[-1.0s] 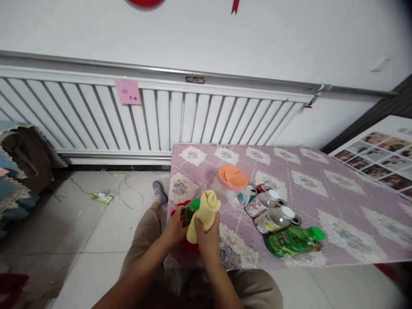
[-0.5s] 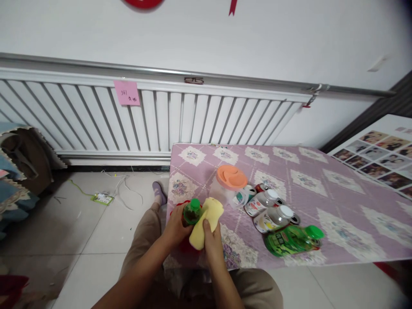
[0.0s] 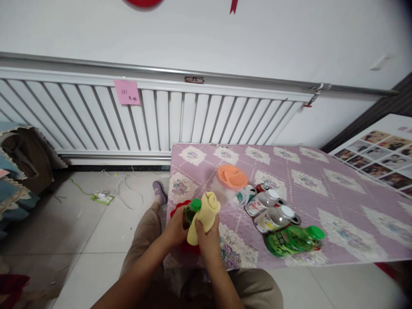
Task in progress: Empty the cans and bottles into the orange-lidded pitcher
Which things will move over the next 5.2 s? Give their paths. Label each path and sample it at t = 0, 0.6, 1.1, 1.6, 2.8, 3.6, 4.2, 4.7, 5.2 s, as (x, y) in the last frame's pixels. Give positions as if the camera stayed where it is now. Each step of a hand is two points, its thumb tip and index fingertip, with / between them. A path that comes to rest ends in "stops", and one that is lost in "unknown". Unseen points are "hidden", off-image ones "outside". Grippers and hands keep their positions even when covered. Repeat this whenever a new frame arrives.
yellow cloth: (204, 216) (202, 225) (205, 220) (203, 225) (205, 222) (224, 232) (236, 246) (246, 246) (245, 246)
right hand: (197, 219)/(209, 206) (200, 219)/(201, 215) (201, 220)/(208, 210) (202, 220)/(204, 216) (202, 219)/(207, 212) (230, 230)/(220, 224) (246, 239)/(226, 234) (243, 243)/(229, 235) (258, 249)/(250, 233)

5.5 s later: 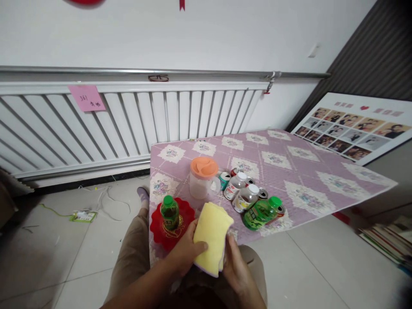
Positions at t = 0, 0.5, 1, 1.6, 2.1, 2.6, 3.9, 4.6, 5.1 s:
yellow cloth: (211, 237) (221, 250) (207, 233) (209, 229) stops
small green tea bottle: (170, 214) (170, 214) (170, 214) (170, 214) (173, 210) (211, 214) (228, 195) (228, 191) (228, 191)
left hand: (210, 247)/(205, 221) (214, 270)/(212, 237) (181, 264)/(187, 243) (160, 232)/(162, 226) (154, 240)/(157, 232) (206, 281)/(216, 260) (204, 268)/(215, 252) (203, 265)/(215, 252) (202, 264)/(215, 253)
right hand: (229, 232)/(218, 226) (225, 234)/(226, 228) (207, 215)/(207, 212) (174, 218)/(181, 194) (168, 210)/(177, 196) (204, 216)/(215, 201) (222, 193)/(236, 185) (226, 201)/(239, 192) (221, 210)/(220, 208)

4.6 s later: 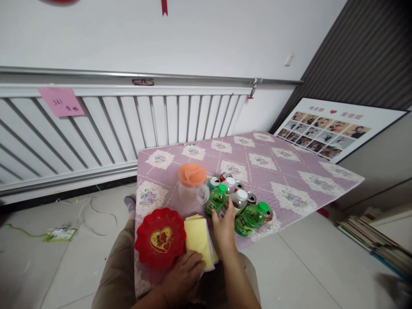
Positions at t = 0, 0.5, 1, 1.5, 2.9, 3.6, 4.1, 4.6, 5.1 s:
clear pitcher with orange lid: (192, 188) (192, 188) (192, 188) (191, 187) (183, 188) stops
right hand: (215, 209)/(227, 198) (210, 218)/(209, 216) (213, 219)/(212, 218) (206, 203)/(212, 193) (204, 223)/(204, 215) (203, 235)/(205, 235) (208, 233)/(206, 230) (205, 234)/(205, 234) (211, 229)/(211, 226)

